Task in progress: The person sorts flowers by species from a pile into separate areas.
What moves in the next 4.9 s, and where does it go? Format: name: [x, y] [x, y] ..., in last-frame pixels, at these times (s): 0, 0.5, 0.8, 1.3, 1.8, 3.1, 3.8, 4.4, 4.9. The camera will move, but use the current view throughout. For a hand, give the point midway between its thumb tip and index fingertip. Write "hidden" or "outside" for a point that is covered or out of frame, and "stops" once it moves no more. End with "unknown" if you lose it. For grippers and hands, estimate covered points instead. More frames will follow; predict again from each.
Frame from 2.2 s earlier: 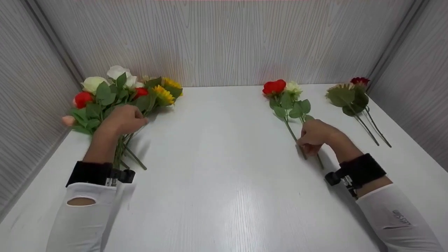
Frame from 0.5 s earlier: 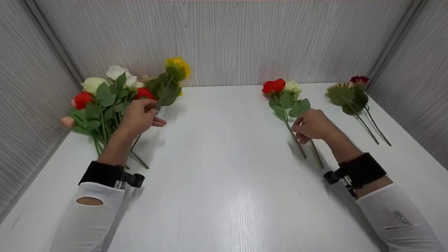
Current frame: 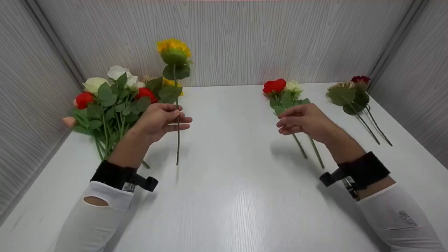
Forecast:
yellow sunflower: [176, 94] [208, 112] [212, 119] [220, 126] [224, 124] [318, 95] [336, 109] [338, 109] [344, 106]
left hand: [179, 108] [210, 125] [220, 133] [230, 142] [229, 137] [180, 112] [168, 110] [152, 107] [127, 116]
right hand: [276, 118] [262, 124] [252, 137] [242, 165] [247, 163] [317, 115] [342, 123] [340, 129] [335, 126]

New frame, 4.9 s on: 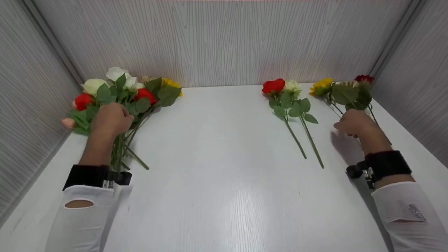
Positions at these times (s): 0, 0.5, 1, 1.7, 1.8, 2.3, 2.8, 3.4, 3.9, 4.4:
cream white rose: [125, 98] [121, 108] [130, 105] [180, 97] [183, 97] [209, 108] [222, 114] [226, 118] [231, 118] [241, 110]
left hand: [126, 117] [120, 129] [128, 120] [184, 118] [187, 119] [211, 127] [226, 134] [232, 141] [237, 146] [225, 132]
right hand: [335, 126] [319, 113] [315, 112] [302, 111] [297, 111] [265, 133] [244, 170] [236, 185] [235, 181] [244, 161]

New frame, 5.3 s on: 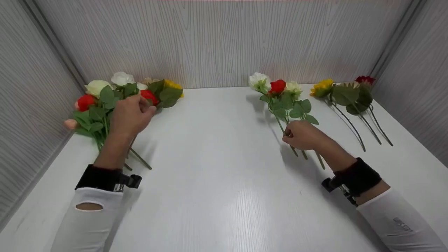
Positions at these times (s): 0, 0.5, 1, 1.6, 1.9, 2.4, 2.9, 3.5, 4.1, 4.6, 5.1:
cream white rose: [274, 114] [276, 119] [282, 122] [270, 122] [272, 118] stops
large white rose: [119, 96] [119, 96] [125, 112] [122, 107] [140, 89] [185, 88] [233, 113] [260, 116] [281, 103] [294, 110] [287, 93]
left hand: [150, 106] [125, 128] [123, 132] [127, 111] [140, 101] [181, 111] [218, 142] [240, 150] [226, 150] [231, 151] [235, 162]
right hand: [281, 136] [286, 140] [285, 141] [284, 147] [280, 144] [259, 144] [244, 142] [255, 132] [274, 108] [246, 139] [243, 147]

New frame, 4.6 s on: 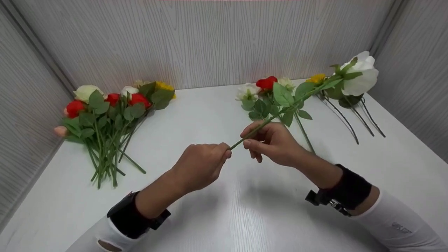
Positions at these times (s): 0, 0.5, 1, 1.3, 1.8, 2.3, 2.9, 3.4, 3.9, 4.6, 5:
large white rose: [287, 109] [280, 91] [260, 73] [256, 78] [270, 103] [272, 110] stops
red rose: [126, 127] [126, 127] [126, 127] [126, 127] [126, 127] [126, 127] [126, 127] [126, 126] [130, 118] [161, 115] [190, 120]
left hand: [225, 153] [230, 163] [223, 156] [210, 144] [187, 130] [156, 123] [128, 132] [120, 140] [127, 124] [163, 120] [189, 126]
right hand: [240, 139] [237, 148] [246, 140] [253, 133] [275, 127] [284, 132] [286, 135] [285, 133] [283, 133] [264, 131] [248, 147]

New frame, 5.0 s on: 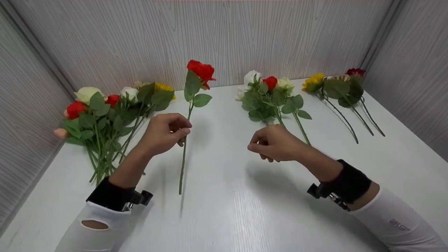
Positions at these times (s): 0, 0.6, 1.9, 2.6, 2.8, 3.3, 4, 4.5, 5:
red rose: [188, 120] [212, 133] [247, 115] [286, 95] [288, 94] [291, 101] [290, 110] stops
small white rose: [116, 127] [116, 127] [116, 127] [116, 127] [116, 127] [116, 127] [116, 127] [117, 119] [112, 108]
left hand: [188, 127] [215, 142] [205, 130] [173, 112] [169, 111] [144, 118] [120, 146] [117, 138] [118, 127]
right hand: [247, 147] [236, 168] [246, 145] [280, 116] [282, 113] [290, 110] [289, 116] stops

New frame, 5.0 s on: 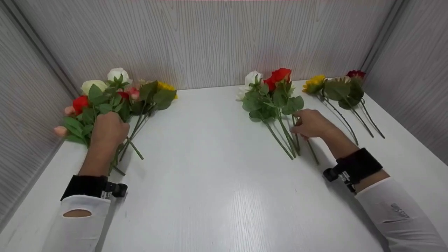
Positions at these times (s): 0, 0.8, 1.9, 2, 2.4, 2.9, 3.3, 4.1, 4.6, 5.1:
pale green rose: [111, 114] [122, 86] [88, 64] [89, 73] [65, 77] [50, 73] [60, 70] [145, 80] [193, 106] [229, 120]
small white rose: [114, 106] [127, 98] [144, 111] [150, 118] [137, 123] [132, 122] [139, 145] stops
left hand: [119, 126] [130, 104] [95, 80] [98, 86] [78, 93] [45, 82] [56, 78] [137, 90] [188, 114] [218, 139]
right hand: [289, 119] [287, 118] [287, 118] [287, 118] [287, 119] [287, 119] [287, 118] [278, 108] [253, 125] [242, 138]

